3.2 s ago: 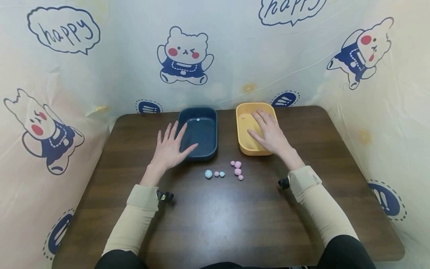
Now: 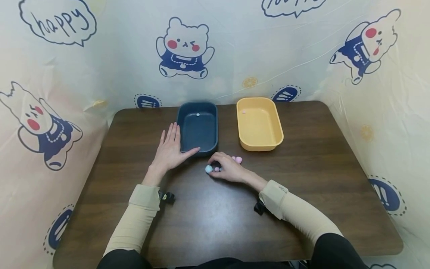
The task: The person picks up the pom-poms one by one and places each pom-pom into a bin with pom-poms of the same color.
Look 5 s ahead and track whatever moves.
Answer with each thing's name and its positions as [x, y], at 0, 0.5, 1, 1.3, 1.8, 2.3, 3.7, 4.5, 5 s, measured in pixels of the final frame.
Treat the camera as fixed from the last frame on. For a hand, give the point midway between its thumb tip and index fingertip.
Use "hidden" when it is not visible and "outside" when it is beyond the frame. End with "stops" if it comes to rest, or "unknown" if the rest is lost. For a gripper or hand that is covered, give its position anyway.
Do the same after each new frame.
large light blue pom-pom: [209, 169] [208, 169] [209, 166] [210, 164] [212, 160] [212, 155] [209, 135] [204, 124] [202, 121]
right hand: [202, 169] [201, 168] [202, 166] [203, 165] [205, 161] [205, 157] [202, 135] [198, 124] [196, 120]

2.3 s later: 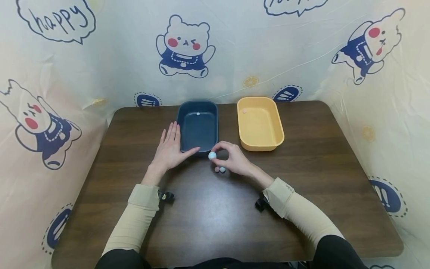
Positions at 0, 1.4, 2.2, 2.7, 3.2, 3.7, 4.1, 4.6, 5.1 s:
large light blue pom-pom: [212, 155] [209, 135] [204, 124] [202, 121] [204, 115] [205, 114] [203, 117] [206, 117] [208, 117]
right hand: [205, 157] [202, 135] [198, 124] [196, 120] [197, 115] [198, 113] [197, 112] [198, 112] [201, 122]

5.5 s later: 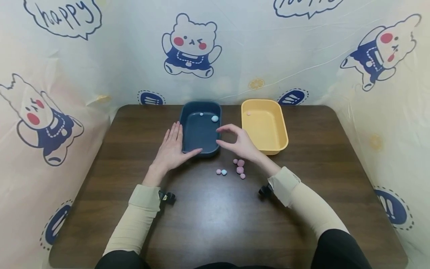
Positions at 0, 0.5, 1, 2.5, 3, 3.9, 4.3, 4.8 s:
right hand: [211, 136] [218, 151] [222, 163] [217, 172] [217, 173] [217, 172] [218, 171] [220, 168]

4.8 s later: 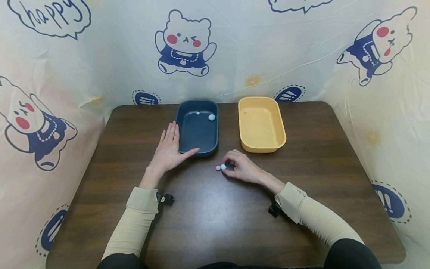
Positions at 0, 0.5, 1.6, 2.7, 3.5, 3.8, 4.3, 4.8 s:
small light blue pom-pom: [223, 167] [223, 163] [221, 153] [218, 139] [212, 129] [209, 125] [206, 122] [204, 118]
right hand: [217, 168] [216, 164] [214, 155] [211, 140] [205, 130] [202, 126] [198, 122] [197, 118]

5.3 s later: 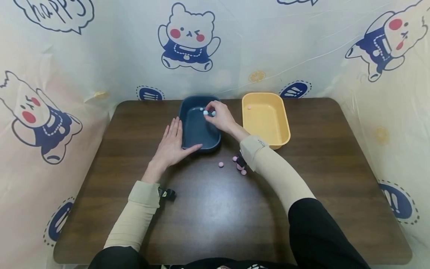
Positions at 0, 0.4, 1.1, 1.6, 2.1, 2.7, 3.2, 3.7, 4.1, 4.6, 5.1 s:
right hand: [199, 113] [200, 113] [201, 110] [204, 112] [216, 117] [244, 125] [261, 129] [270, 129] stops

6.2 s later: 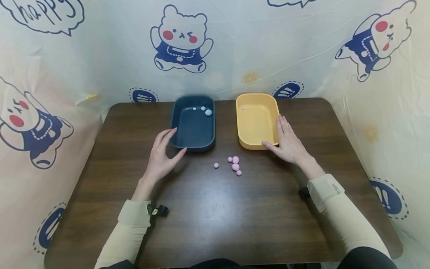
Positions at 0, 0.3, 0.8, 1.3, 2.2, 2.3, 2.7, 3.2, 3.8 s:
left hand: [175, 139] [176, 146] [187, 158] [201, 166] [208, 165] stops

